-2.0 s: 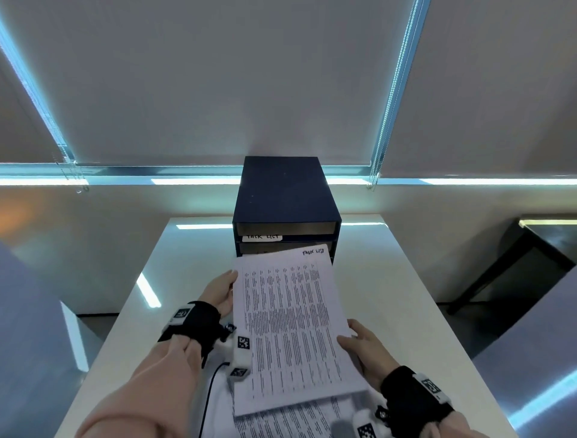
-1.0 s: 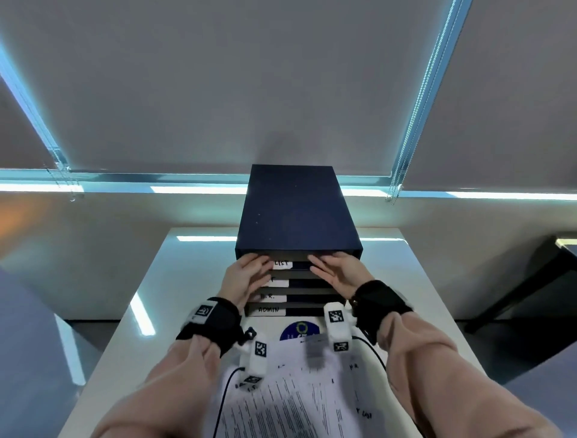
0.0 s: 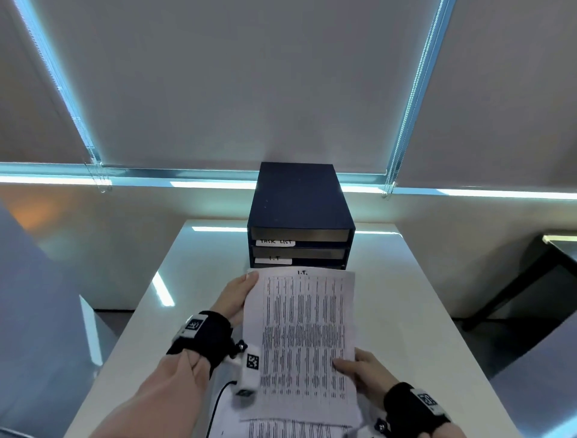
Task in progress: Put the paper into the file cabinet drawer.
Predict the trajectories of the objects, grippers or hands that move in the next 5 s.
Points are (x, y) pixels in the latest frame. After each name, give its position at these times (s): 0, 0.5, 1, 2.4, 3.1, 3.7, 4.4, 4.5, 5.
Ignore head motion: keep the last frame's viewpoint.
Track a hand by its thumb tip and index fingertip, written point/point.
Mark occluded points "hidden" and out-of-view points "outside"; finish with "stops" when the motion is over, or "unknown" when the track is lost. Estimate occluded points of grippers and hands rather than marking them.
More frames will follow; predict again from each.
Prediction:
printed sheet marked I.T.: (300, 338) (300, 337) (306, 285) hidden hidden hidden hidden hidden hidden
printed sheet marked Admin: (293, 431) (293, 431) (293, 431) (293, 431) (292, 359) (299, 350) (298, 294) (295, 291) hidden
left hand: (257, 273)/(268, 282) (250, 275)/(262, 282) (269, 298)/(275, 297) (260, 363)/(250, 344) (258, 286)/(269, 284) (254, 295)/(261, 304) (265, 314)/(270, 304) (259, 309)/(263, 300) (269, 286)/(274, 286)
right hand: (331, 364)/(333, 363) (335, 367)/(336, 353) (344, 305)/(337, 297) (337, 380)/(333, 374) (329, 375)/(322, 367) (331, 380)/(341, 364) (326, 307)/(334, 301) (321, 301)/(327, 302) (328, 295)/(323, 293)

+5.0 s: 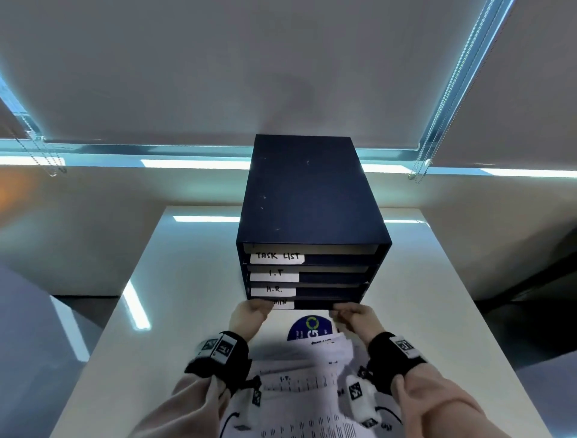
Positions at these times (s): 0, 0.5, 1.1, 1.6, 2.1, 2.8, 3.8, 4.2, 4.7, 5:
printed sheet marked H.R.: (308, 429) (308, 429) outside outside (314, 375) (303, 300) hidden hidden hidden hidden
printed sheet marked Task List: hidden hidden hidden hidden (299, 419) (299, 419) (295, 403) (305, 356) (302, 338) (310, 308)
left hand: (269, 308)/(275, 306) (266, 431)/(257, 400) (260, 363)/(267, 357) (237, 337)/(251, 346) (256, 356)/(261, 350) (266, 312)/(262, 309) (271, 399)/(273, 390) (245, 340)/(260, 342) (241, 331)/(240, 323) (256, 305)/(266, 308)
right hand: (344, 315)/(338, 310) (362, 435)/(357, 426) outside/(354, 418) (368, 427)/(355, 404) (362, 405)/(357, 381) (346, 320)/(359, 320) outside outside/(365, 414) outside/(355, 413) (379, 398)/(365, 372)

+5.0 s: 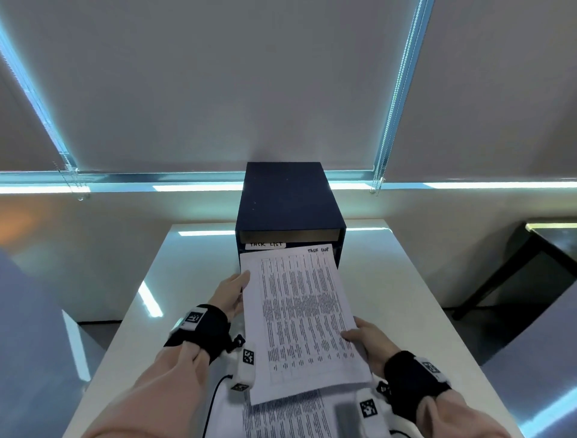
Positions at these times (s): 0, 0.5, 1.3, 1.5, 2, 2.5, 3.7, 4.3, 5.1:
printed sheet marked Task List: (298, 312) (293, 265) hidden hidden hidden hidden hidden hidden hidden
printed sheet marked I.T.: (287, 422) (287, 422) (287, 422) (287, 422) (286, 368) (292, 345) (288, 263) hidden hidden
printed sheet marked Admin: hidden hidden hidden hidden hidden (291, 431) (291, 431) (291, 431) (288, 344)
left hand: (251, 272)/(258, 277) (250, 263)/(257, 263) (249, 368)/(247, 346) (245, 370)/(241, 347) (260, 300)/(260, 298) (235, 285)/(250, 285) (257, 271)/(260, 275) (259, 360)/(257, 346) (238, 284)/(251, 283)
right hand: (342, 336)/(332, 321) (324, 269)/(323, 270) (332, 383)/(326, 382) (330, 397)/(327, 388) (314, 381)/(314, 375) (327, 357)/(324, 348) (318, 277)/(324, 277) (327, 356)/(323, 357) (329, 367)/(320, 358)

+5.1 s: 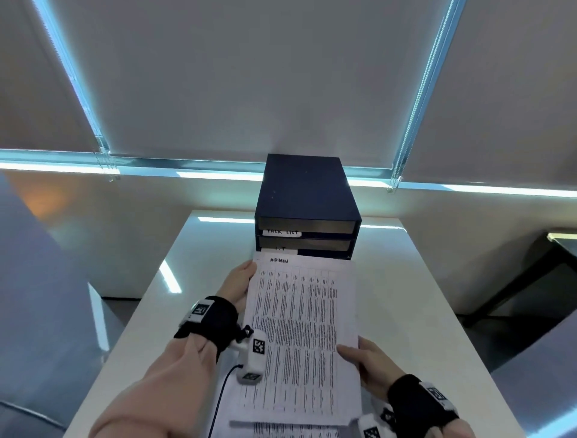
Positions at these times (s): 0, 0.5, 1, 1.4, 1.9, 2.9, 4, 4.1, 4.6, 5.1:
printed sheet marked Admin: (296, 332) (298, 340) (307, 308) (305, 310) hidden hidden hidden hidden hidden hidden
printed sheet marked H.R.: (293, 432) (293, 432) (293, 432) (293, 432) (293, 432) (299, 350) (309, 304) (309, 290) (301, 271) hidden
left hand: (256, 265)/(267, 266) (253, 276)/(258, 278) (273, 300)/(268, 300) (269, 292)/(271, 285) (272, 281)/(278, 278) (271, 286)/(275, 288) (268, 303)/(273, 303) (270, 298)/(275, 302) (270, 275)/(267, 275) (281, 275)/(280, 279)
right hand: (337, 350)/(328, 342) (340, 348)/(341, 338) (341, 304)/(340, 303) (331, 296)/(335, 296) (334, 286)/(326, 281) (330, 350)/(334, 345) (342, 330)/(338, 321) (337, 310)/(338, 302) (330, 288)/(332, 287) (330, 278)/(322, 273)

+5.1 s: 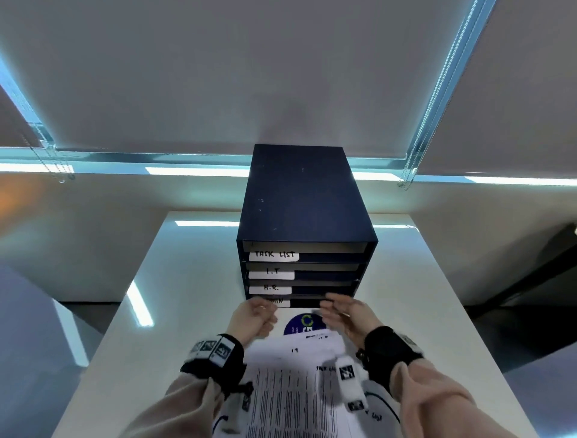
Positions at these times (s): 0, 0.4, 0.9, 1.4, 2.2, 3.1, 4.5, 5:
printed sheet marked Task List: (290, 418) (290, 418) (290, 418) (283, 433) (299, 348) (307, 266) hidden hidden
printed sheet marked I.T.: hidden hidden hidden hidden hidden (287, 427) outside outside
left hand: (275, 308)/(274, 311) (269, 397)/(256, 353) (246, 396)/(243, 358) (262, 394)/(260, 398) (238, 288)/(251, 291) (265, 289)/(271, 288) (261, 354)/(253, 364) (264, 328)/(267, 354)
right hand: (335, 307)/(326, 300) (351, 426)/(349, 418) (345, 429)/(345, 404) (336, 421)/(345, 393) (362, 402)/(350, 383) (355, 301)/(368, 300) (350, 421)/(355, 402) (345, 402)/(352, 362)

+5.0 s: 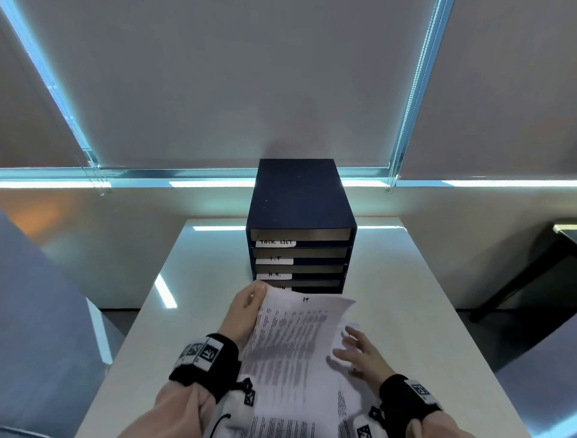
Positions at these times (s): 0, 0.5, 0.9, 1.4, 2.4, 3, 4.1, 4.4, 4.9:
printed sheet marked I.T.: (287, 366) (298, 345) (307, 321) (302, 264) hidden hidden hidden hidden hidden
printed sheet marked Admin: hidden hidden (286, 386) (286, 386) (286, 386) (297, 348) (297, 322) (293, 331) (302, 311)
left hand: (266, 285)/(268, 303) (254, 271)/(266, 278) (269, 274)/(269, 280) (269, 281)/(272, 279) (263, 325)/(265, 326) (249, 272)/(261, 263) (254, 337)/(264, 339) (261, 333)/(267, 334) (271, 315)/(277, 321)
right hand: (331, 348)/(340, 327) (346, 362)/(335, 344) (354, 342)/(342, 330) (332, 270)/(332, 266) (340, 375)/(339, 365) (337, 360)/(326, 343) (343, 339)/(344, 328) (335, 365)/(330, 354) (343, 330)/(347, 327)

